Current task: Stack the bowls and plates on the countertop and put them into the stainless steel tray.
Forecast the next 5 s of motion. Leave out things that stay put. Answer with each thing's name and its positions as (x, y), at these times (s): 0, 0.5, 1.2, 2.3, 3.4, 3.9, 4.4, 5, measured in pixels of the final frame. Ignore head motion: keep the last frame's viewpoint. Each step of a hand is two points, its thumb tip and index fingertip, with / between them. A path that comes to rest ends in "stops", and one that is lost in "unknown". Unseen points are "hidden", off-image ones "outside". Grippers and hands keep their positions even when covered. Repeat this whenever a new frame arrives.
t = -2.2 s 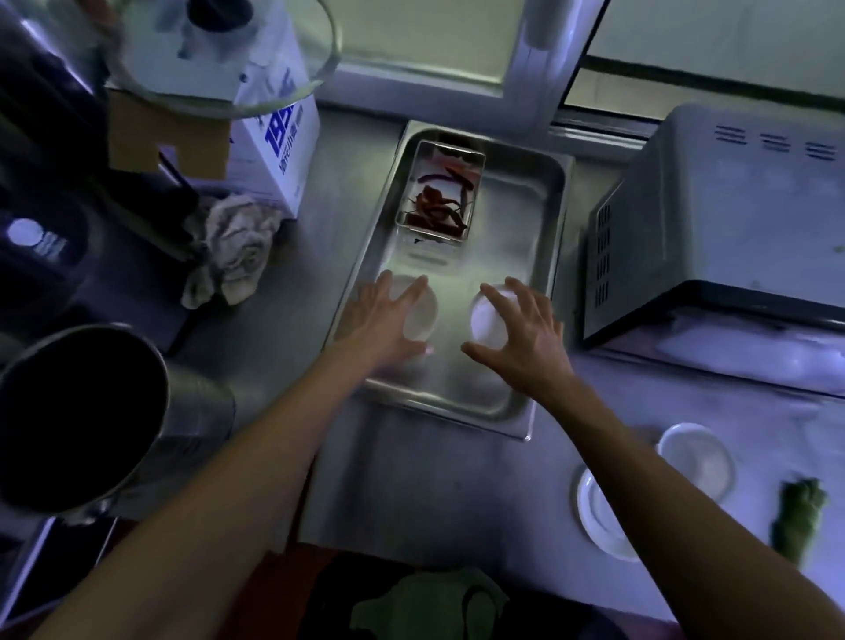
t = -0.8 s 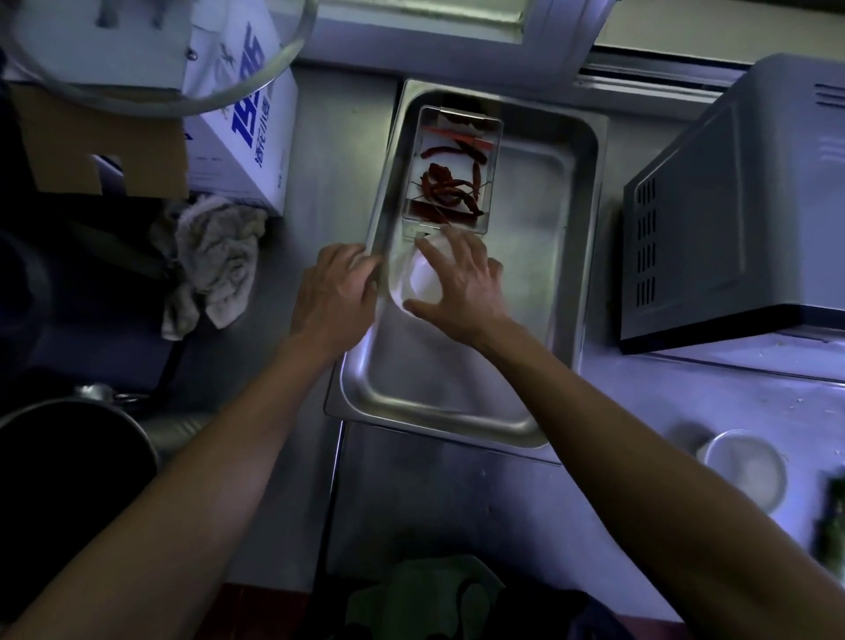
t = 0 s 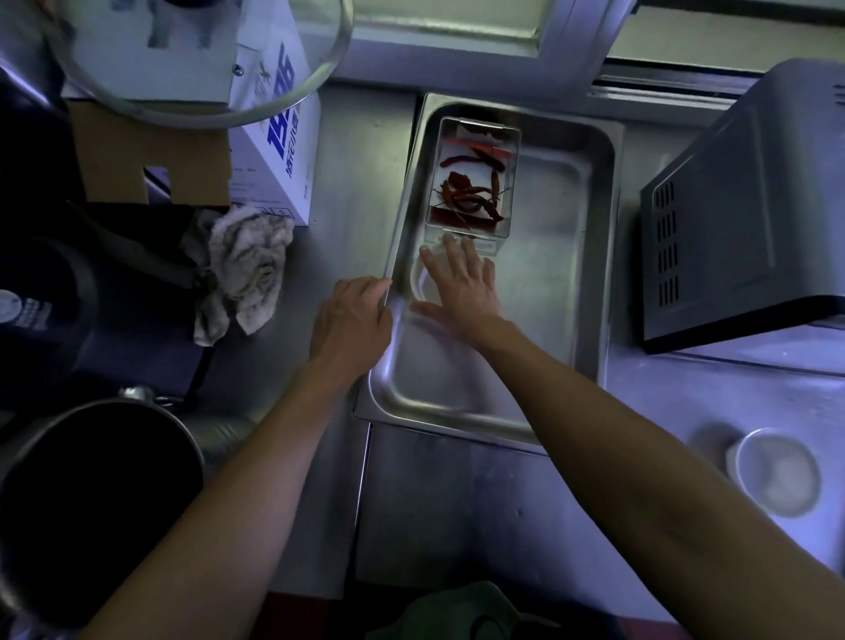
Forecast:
small white bowl: (775, 472) (775, 472) (775, 472) (775, 469) outside outside outside outside
left hand: (380, 308)/(384, 283) (400, 329)/(404, 297) (670, 488)/(670, 445) (794, 522)/(823, 453) outside outside outside outside
right hand: (413, 305)/(428, 245) (448, 322)/(468, 269) (743, 516)/(777, 462) outside outside outside outside outside

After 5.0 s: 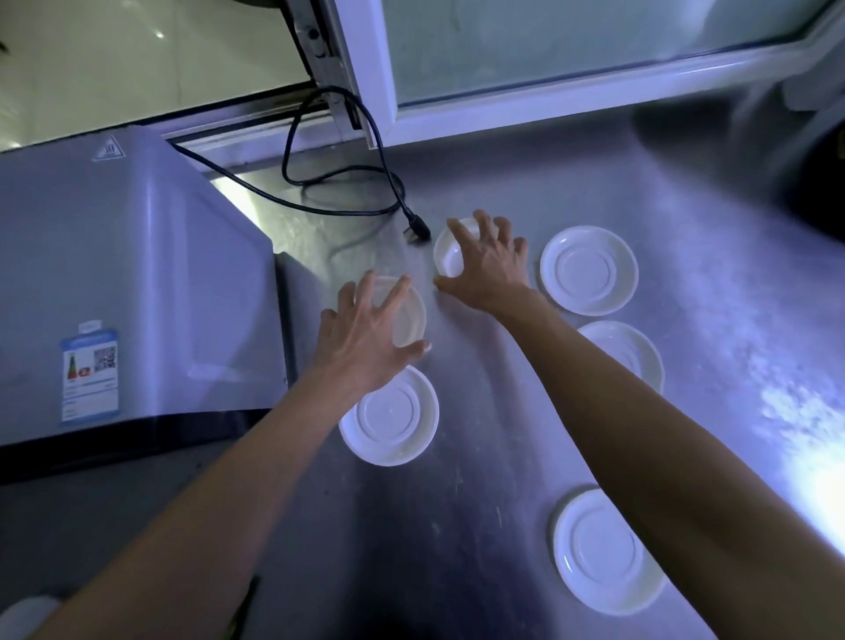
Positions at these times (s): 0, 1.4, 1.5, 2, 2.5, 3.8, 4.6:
small white bowl: (389, 313) outside outside outside outside outside outside
small white bowl: (467, 251) (317, 636) outside outside outside outside outside
left hand: (428, 342)/(403, 274) outside outside outside outside outside outside
right hand: (437, 280)/(454, 224) outside/(268, 616) outside outside outside outside outside

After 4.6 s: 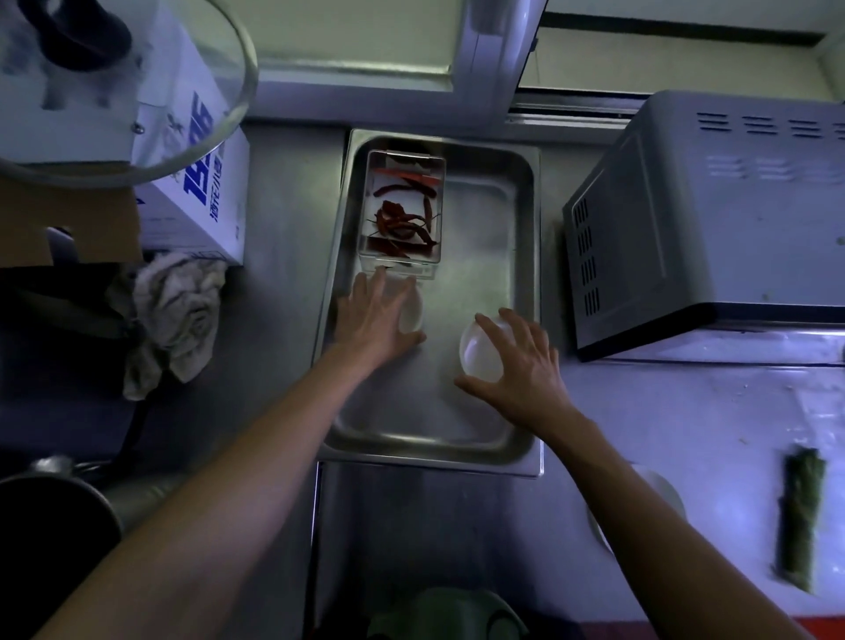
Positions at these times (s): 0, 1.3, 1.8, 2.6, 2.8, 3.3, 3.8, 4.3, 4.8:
small white bowl: (494, 350) (387, 306) stops
small white plate: (638, 509) (638, 509) (638, 509) (638, 509) (638, 509) (638, 509) (641, 512) (728, 513) outside
left hand: (424, 337)/(411, 275) (320, 329)/(314, 296) (337, 343)/(336, 305) (614, 531)/(629, 478) (653, 593)/(663, 534) (663, 609)/(682, 544) (659, 573)/(694, 498) (749, 576)/(783, 501) outside
right hand: (456, 379)/(482, 313) (350, 342)/(362, 280) (369, 344)/(384, 287) (670, 570)/(699, 516) (712, 633)/(746, 578) outside/(735, 604) (711, 602)/(729, 553) (810, 594)/(834, 554) outside

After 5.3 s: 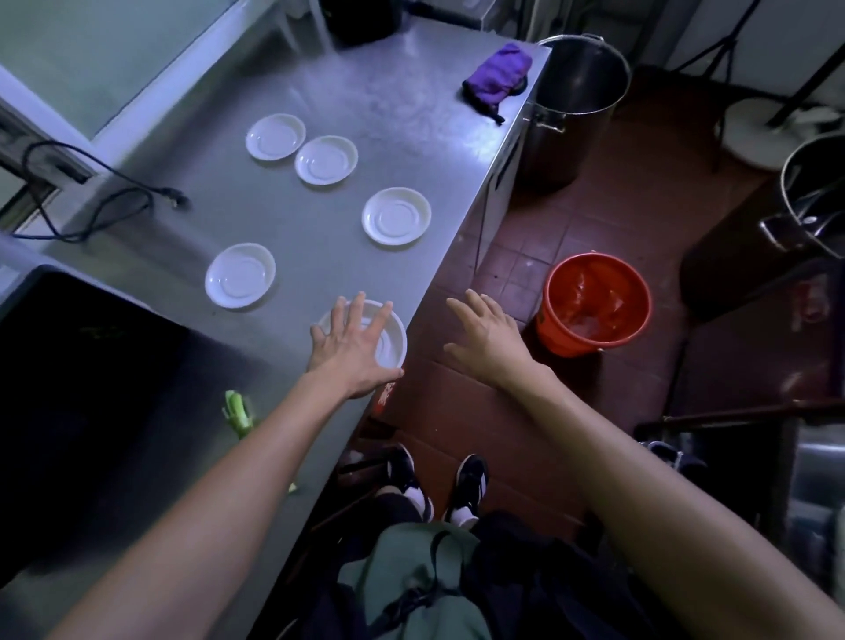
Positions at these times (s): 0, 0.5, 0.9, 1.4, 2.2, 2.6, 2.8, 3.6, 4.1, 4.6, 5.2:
small white plate: (366, 339) (354, 279) (331, 262) (324, 250) (301, 345) (242, 530) outside outside outside outside outside
small white plate: (396, 216) (396, 216) (396, 216) (396, 218) (333, 268) (270, 392) (233, 488) outside outside outside outside
left hand: (405, 370)/(387, 301) (393, 302)/(368, 243) (371, 278)/(341, 231) (367, 258)/(325, 225) (347, 331)/(280, 324) (295, 479)/(208, 498) (262, 618)/outside outside outside outside outside
right hand: (448, 346)/(453, 296) (433, 289)/(429, 248) (401, 253)/(388, 210) (388, 251)/(359, 208) (347, 302)/(296, 279) (301, 434)/(227, 411) (274, 529)/(186, 514) outside outside outside outside

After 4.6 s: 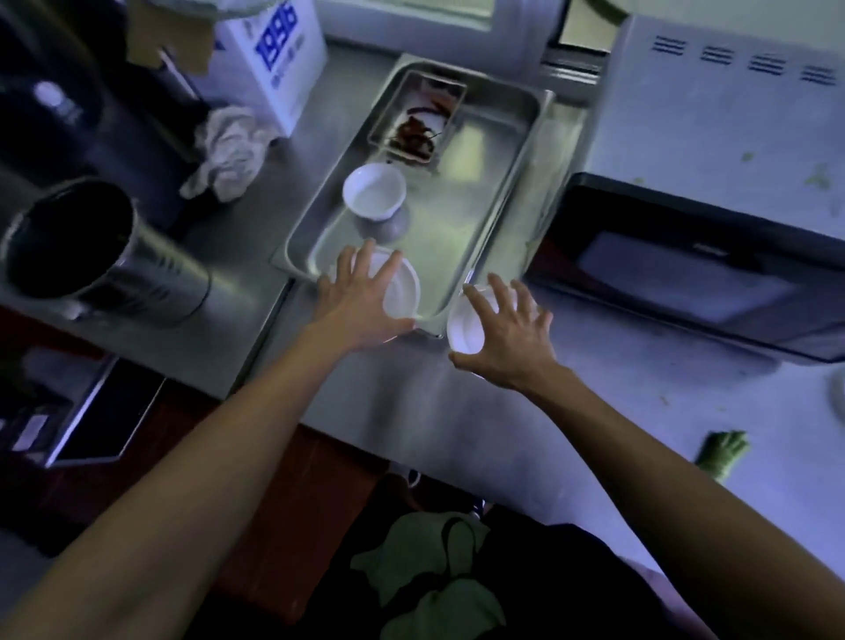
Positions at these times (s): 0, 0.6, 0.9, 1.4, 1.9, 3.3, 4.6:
small white plate: (378, 288) (409, 257) (414, 254) (392, 239) hidden hidden hidden
small white plate: (491, 327) (489, 317) (488, 316) (424, 247) (416, 262) (416, 271) (416, 271)
left hand: (416, 326)/(396, 251) (438, 301)/(446, 243) (440, 300)/(453, 245) (384, 265)/(391, 243) (346, 256)/(355, 234) (605, 496)/(627, 457) outside
right hand: (451, 359)/(470, 288) (442, 333)/(485, 279) (439, 328)/(488, 277) (381, 266)/(424, 212) (380, 278)/(406, 227) (652, 610)/(704, 583) outside

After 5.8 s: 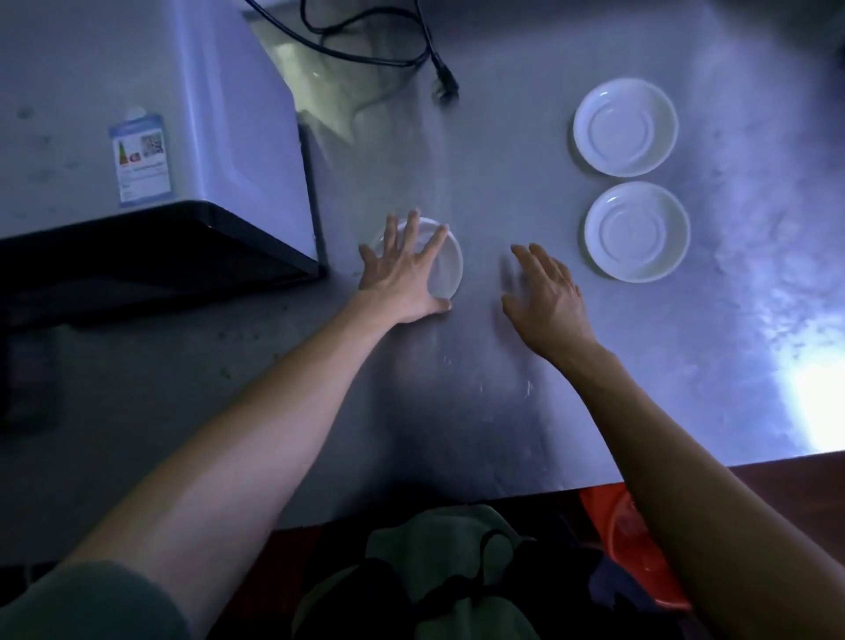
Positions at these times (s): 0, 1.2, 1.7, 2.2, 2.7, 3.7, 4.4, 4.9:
small white plate: (419, 263) (517, 249) (405, 343) (177, 517) outside outside outside outside
small white plate: (636, 232) (624, 235) (509, 299) (289, 444) (58, 589) outside outside outside
left hand: (451, 310)/(440, 224) (547, 301)/(549, 212) (443, 387)/(425, 302) (232, 549)/(174, 476) outside outside outside outside
right hand: (509, 295)/(521, 245) (575, 264)/(614, 191) (472, 341)/(491, 261) (273, 490)/(257, 399) (90, 624)/(19, 553) outside outside outside

